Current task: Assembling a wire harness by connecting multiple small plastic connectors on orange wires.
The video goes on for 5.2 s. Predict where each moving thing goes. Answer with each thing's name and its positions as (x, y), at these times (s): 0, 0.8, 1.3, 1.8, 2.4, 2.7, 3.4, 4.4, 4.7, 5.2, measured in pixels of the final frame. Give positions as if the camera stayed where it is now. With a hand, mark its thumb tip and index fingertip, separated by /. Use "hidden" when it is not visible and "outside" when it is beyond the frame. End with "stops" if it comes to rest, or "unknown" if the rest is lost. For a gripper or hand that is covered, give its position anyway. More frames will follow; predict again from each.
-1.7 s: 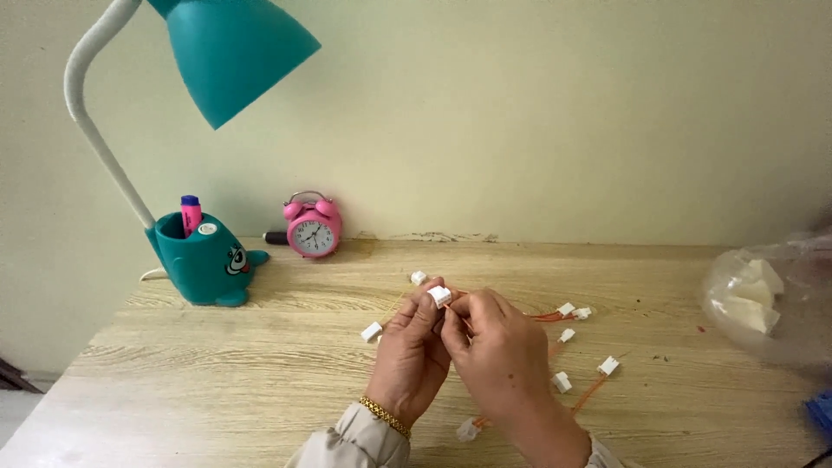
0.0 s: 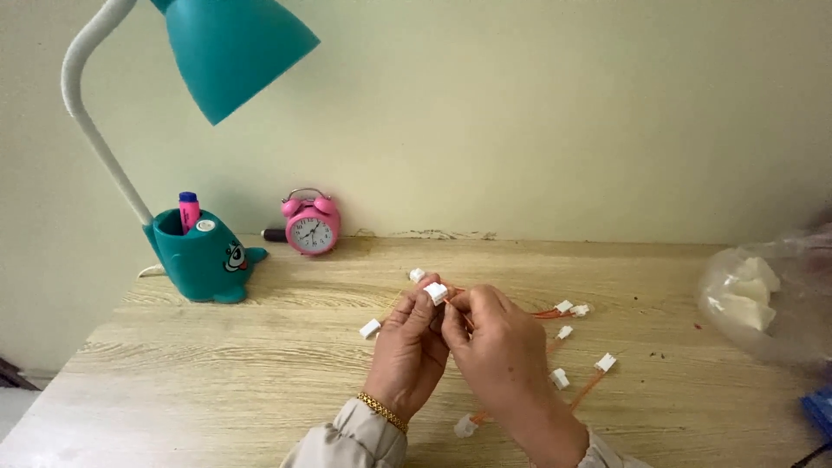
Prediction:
V-shaped orange wire harness with white connectors: (437, 294) (436, 296) (453, 324) (466, 364) (519, 397) stops
orange and white wire with white connector: hidden hidden hidden hidden hidden hidden hidden (541, 342) (530, 364) (486, 335)
left hand: (427, 296)/(434, 279) (427, 297)/(435, 284) (439, 307)/(441, 298) (404, 286)/(406, 272) (363, 260)/(360, 238) (395, 273)/(397, 249) (418, 288)/(419, 272) (446, 295)/(461, 289) (460, 310)/(449, 297) (486, 324)/(464, 283)
right hand: (452, 308)/(459, 311) (451, 311)/(458, 311) (468, 329)/(466, 325) (479, 358)/(478, 348) unknown

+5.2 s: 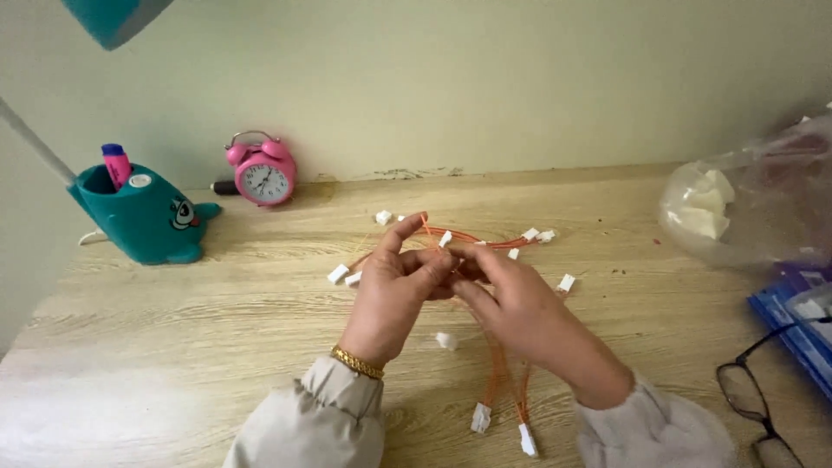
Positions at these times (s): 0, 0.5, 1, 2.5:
orange and white wire with white connector: (450, 270) (545, 186) (611, 168) (459, 230)
red, orange and white wire harness with connectors: (442, 243) (442, 243) (421, 260) (429, 251)
left hand: (449, 259)/(425, 221) (368, 229)/(368, 218) (464, 237)/(443, 228) (408, 199)/(409, 197)
right hand: (457, 283)/(442, 247) (535, 186)/(517, 180) (603, 168)/(584, 158) (462, 234)/(462, 240)

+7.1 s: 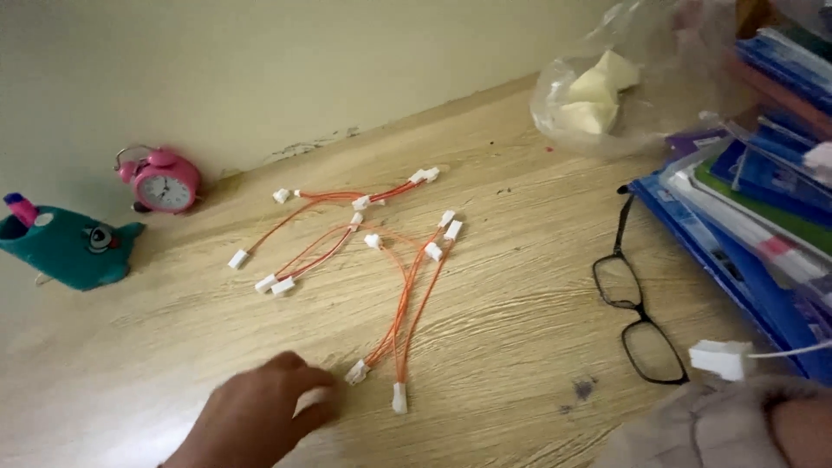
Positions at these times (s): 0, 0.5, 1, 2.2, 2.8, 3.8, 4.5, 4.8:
orange and white wire with white connector: hidden hidden (541, 86) (337, 191) (337, 193) (332, 189) (329, 186) (309, 185)
orange wire bundle with white end connectors: (407, 294) (427, 299) (416, 290) (378, 203) (372, 189) (354, 173) (347, 169) (336, 164)
left hand: (329, 402)/(335, 383) (462, 248)/(450, 239) (442, 223)/(448, 215) (296, 162)/(312, 153) (296, 161)/(310, 150) (293, 157)/(298, 164) (285, 155)/(294, 153) (279, 153)/(287, 149)

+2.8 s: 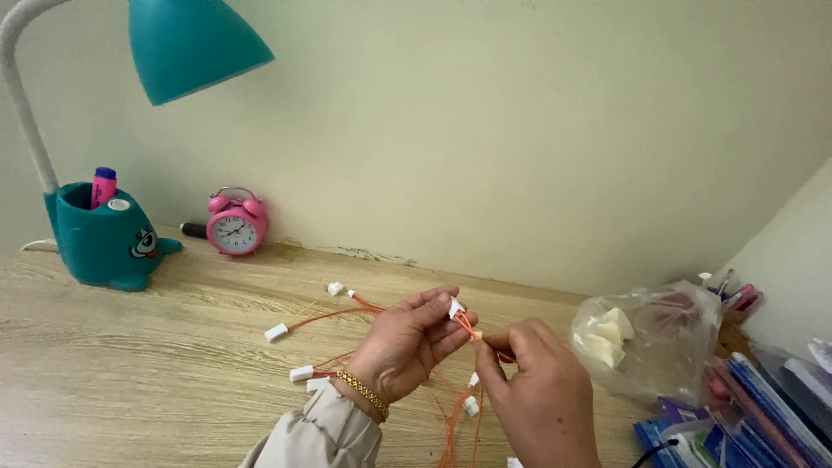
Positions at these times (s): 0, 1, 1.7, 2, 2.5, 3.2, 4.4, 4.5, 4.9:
orange and white wire with white connector: (494, 348) (485, 341) (484, 338) (475, 332) (470, 332) stops
orange wire bundle with white end connectors: (473, 341) (469, 323) (465, 317) (461, 311) (457, 308) stops
left hand: (447, 298)/(453, 293) (449, 296)/(446, 301) (448, 293)/(447, 292) (447, 291)/(447, 288) (444, 291)/(442, 292) (445, 290)/(439, 287) (439, 289)/(433, 293) stops
right hand: (483, 344)/(489, 353) (474, 336)/(479, 345) (474, 332)/(474, 333) (466, 322)/(466, 317) (461, 320)/(463, 322) (463, 320)/(464, 324) (457, 323)/(457, 324) (456, 322)/(457, 326) (457, 322)/(459, 331)

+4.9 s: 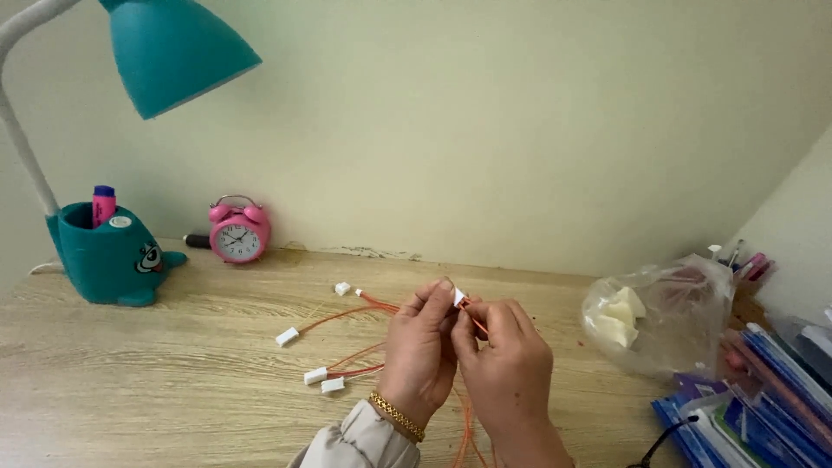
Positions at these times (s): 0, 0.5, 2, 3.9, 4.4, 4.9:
right hand: (466, 314)/(469, 323) (467, 316)/(472, 323) (475, 310)/(473, 310) (416, 252)/(417, 237) (454, 262)/(466, 262) (476, 282)/(474, 275)

